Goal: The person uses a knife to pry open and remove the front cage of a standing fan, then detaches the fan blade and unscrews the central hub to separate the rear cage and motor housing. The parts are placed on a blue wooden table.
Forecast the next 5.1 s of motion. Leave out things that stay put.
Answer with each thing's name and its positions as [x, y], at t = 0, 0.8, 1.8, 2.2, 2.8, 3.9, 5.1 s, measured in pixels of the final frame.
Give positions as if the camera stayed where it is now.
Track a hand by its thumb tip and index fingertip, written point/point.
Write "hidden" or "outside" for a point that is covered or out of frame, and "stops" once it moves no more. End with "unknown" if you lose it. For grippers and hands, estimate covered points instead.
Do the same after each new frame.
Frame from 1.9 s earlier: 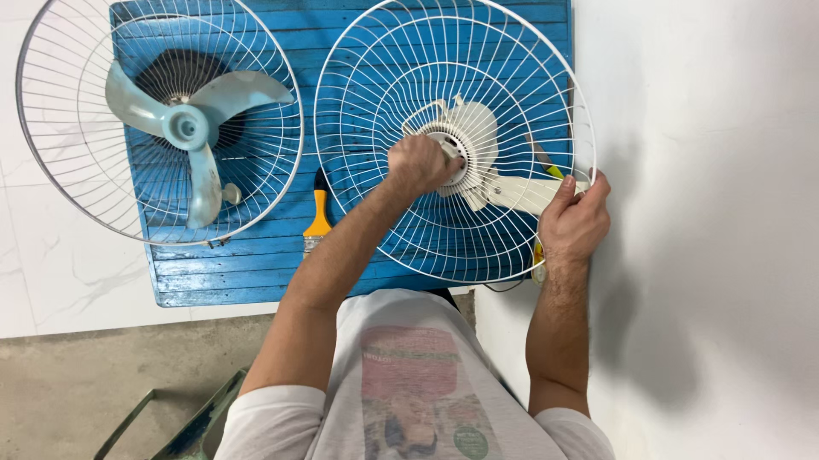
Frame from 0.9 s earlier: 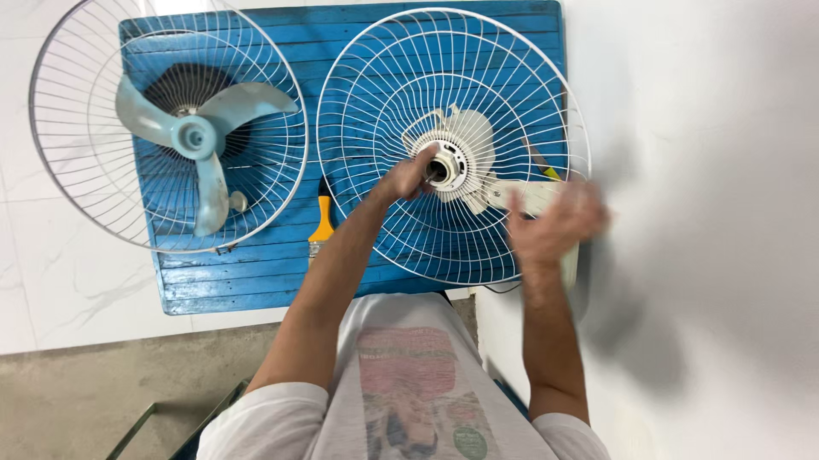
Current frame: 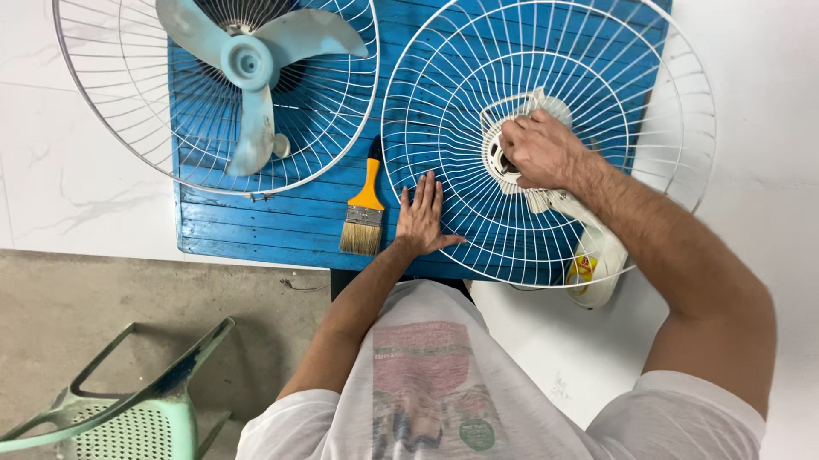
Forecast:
left hand: [465, 241]/[437, 181] [468, 240]/[439, 183] [466, 240]/[439, 182] [468, 239]/[440, 183] [495, 197]/[498, 148] [531, 183]/[496, 143] [516, 186]/[520, 138]
right hand: [524, 185]/[513, 146] [498, 179]/[526, 142] [491, 148]/[532, 136] [491, 164]/[513, 134] [500, 188]/[539, 159] [525, 194]/[574, 132] [517, 187]/[573, 133]

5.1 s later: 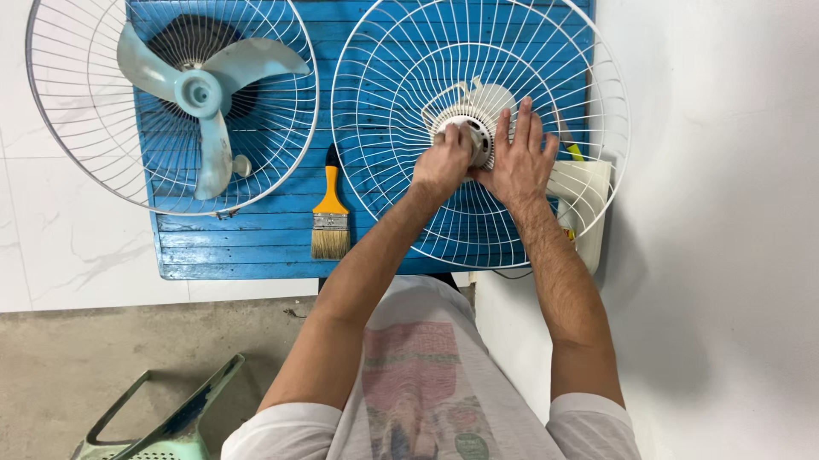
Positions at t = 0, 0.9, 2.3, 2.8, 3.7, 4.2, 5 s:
white wire rear fan cage: [476, 132] [476, 137] [503, 132] [497, 135] [480, 131] stops
white plastic lock nut: [458, 143] [463, 151] [476, 155] [474, 153] [468, 151] [464, 155] [472, 150]
left hand: [465, 173]/[460, 124] [469, 130]/[451, 158] [432, 214]/[399, 179] [430, 215]/[397, 177] [490, 172]/[453, 154] [460, 128]/[461, 173] [487, 156]/[456, 168]
right hand: [467, 173]/[510, 111] [464, 174]/[507, 114] [449, 167]/[490, 137] [482, 155]/[476, 142] [590, 94]/[663, 68] [615, 90]/[621, 112] [618, 90]/[621, 114]

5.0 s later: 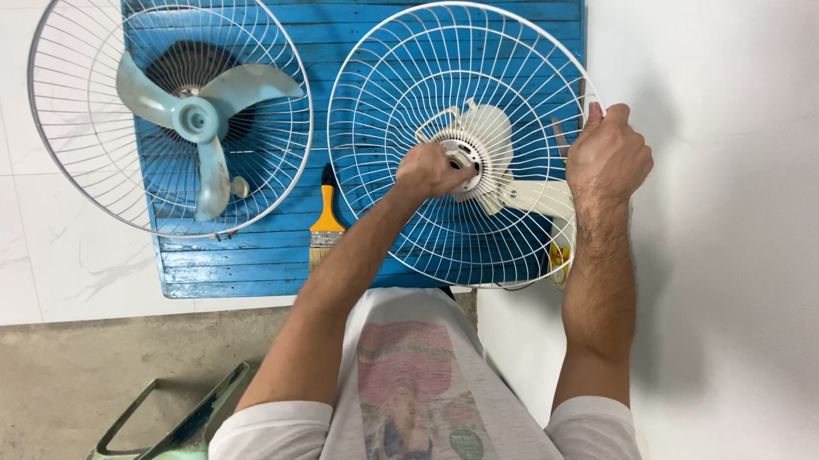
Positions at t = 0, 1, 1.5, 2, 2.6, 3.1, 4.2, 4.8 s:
white wire rear fan cage: [463, 146] [466, 149] [462, 152] [462, 152] [461, 152] [459, 160] [446, 174] [370, 98]
white plastic lock nut: [457, 165] [454, 162] [450, 164] [450, 170] [451, 166] [442, 173] [296, 215] [160, 198]
left hand: [472, 171]/[442, 183] [473, 175]/[447, 168] [472, 181]/[442, 155] [447, 141]/[445, 181] [467, 187]/[448, 157] [459, 169]/[432, 191] [319, 225]/[291, 212] [187, 201]/[162, 190]
right hand: [595, 107]/[600, 130] [594, 108]/[599, 132] [587, 104]/[593, 129] [590, 104]/[595, 126] [591, 103]/[597, 127] [585, 108]/[591, 129] [657, 171]/[654, 189] [557, 150]/[546, 163]

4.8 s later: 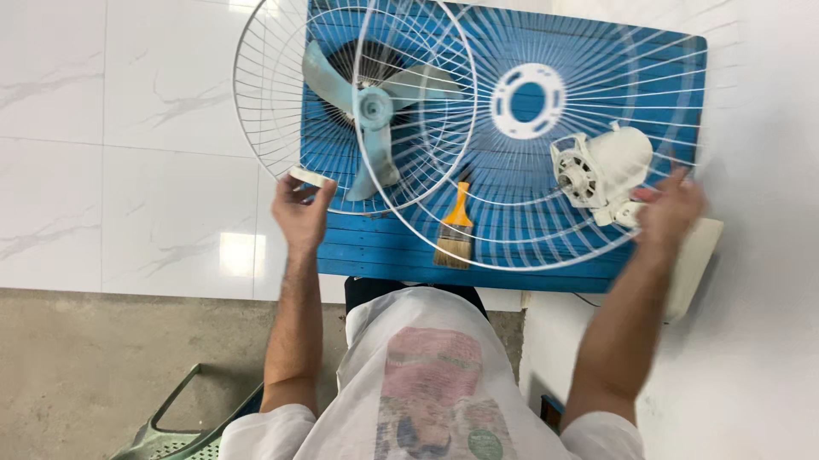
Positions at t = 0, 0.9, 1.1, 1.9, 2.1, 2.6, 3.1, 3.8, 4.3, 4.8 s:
white wire rear fan cage: [529, 102] [364, 101] [355, 104] [323, 84] stops
white plastic lock nut: [307, 176] [340, 137] [324, 153] [288, 137] stops
cream fan motor housing with mount: [619, 183] [619, 183] [619, 183] [611, 185] [600, 180] [591, 183] [560, 217] [547, 216] [548, 230] [556, 229]
orange-handled paintbrush: [457, 222] [457, 222] [457, 222] [457, 222] [457, 222] [457, 222] [457, 222] [457, 222] [459, 212] [564, 318]
left hand: [333, 181]/[308, 170] [373, 166]/[345, 124] [390, 181]/[370, 142] [456, 266]/[450, 242] [462, 268]/[456, 241] [473, 202]/[458, 188] [506, 159]/[491, 173] [487, 149]/[475, 169] [493, 158]/[476, 173] [503, 157]/[487, 171]
right hand: [680, 170]/[665, 183] [461, 148]/[454, 165] [458, 161]/[455, 176] [602, 244]/[637, 218] [596, 234]/[614, 195] [593, 234]/[598, 201] [567, 265]/[568, 234] [568, 258]/[571, 218] [414, 241]/[444, 213] [527, 306]/[537, 299]

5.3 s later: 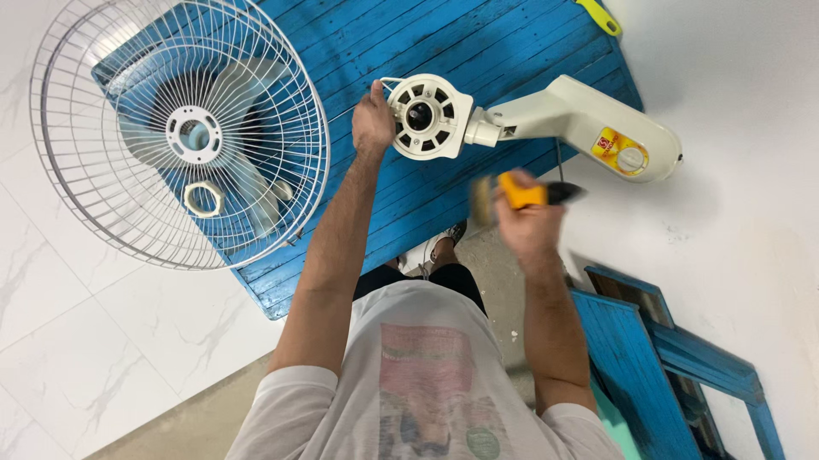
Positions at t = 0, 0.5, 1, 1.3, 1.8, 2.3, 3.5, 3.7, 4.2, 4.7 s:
cream fan motor housing with mount: [465, 123] [464, 122] [461, 121] [462, 119] [472, 125] [462, 130] [464, 141] [468, 132] [467, 134] [466, 125]
orange-handled paintbrush: [522, 194] [552, 163] [514, 162] [522, 155] [524, 170] [519, 155] [516, 118] [513, 73] [424, 67] [483, 155]
left hand: [377, 79]/[384, 104] [378, 82]/[384, 105] [378, 82]/[384, 99] [378, 84]/[385, 104] [383, 89]/[387, 104] [390, 94]/[398, 117] [395, 100]/[399, 123] [392, 98]/[402, 120] [392, 95]/[404, 113] [392, 95]/[404, 105]
right hand: [499, 187]/[511, 173] [523, 158]/[539, 139] [493, 154]/[501, 137] [508, 155]/[515, 141] [507, 160]/[532, 145] [512, 157]/[519, 145] [503, 134]/[501, 109] [496, 99]/[500, 71] [434, 100]/[438, 77] [475, 160]/[476, 151]

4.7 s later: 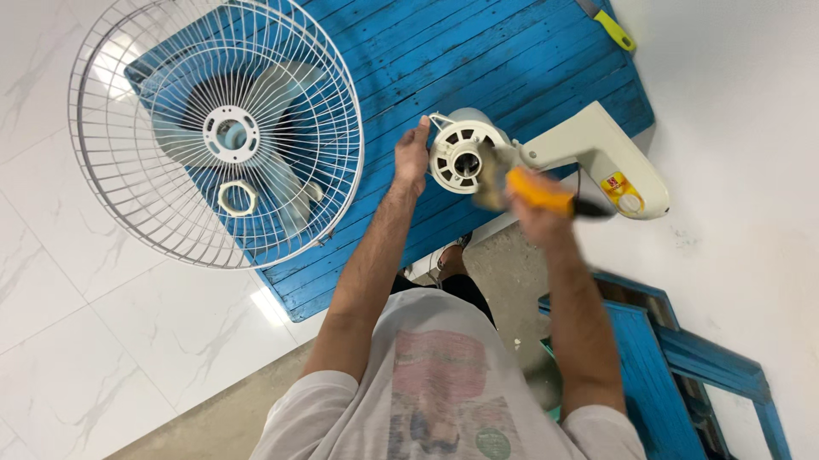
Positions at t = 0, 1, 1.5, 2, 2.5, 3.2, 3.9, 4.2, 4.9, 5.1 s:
orange-handled paintbrush: [534, 192] [571, 195] [574, 180] [590, 178] [537, 201] [545, 162] [584, 126] [572, 102] [573, 74] [573, 74]
left hand: [425, 118]/[433, 128] [425, 124]/[432, 135] [426, 124]/[434, 139] [434, 149]/[440, 159] [436, 146]/[441, 156] [433, 134]/[439, 141] [439, 143]/[444, 144] [426, 160]/[428, 151] [433, 139]/[428, 145] [431, 116]/[424, 134]
right hand: [508, 189]/[511, 180] [543, 181]/[558, 169] [558, 169]/[582, 155] [562, 175]/[576, 151] [520, 194]/[531, 179] [528, 158]/[542, 138] [580, 121]/[577, 111] [576, 82]/[570, 92] [579, 137]/[595, 114] [572, 192]/[601, 135]

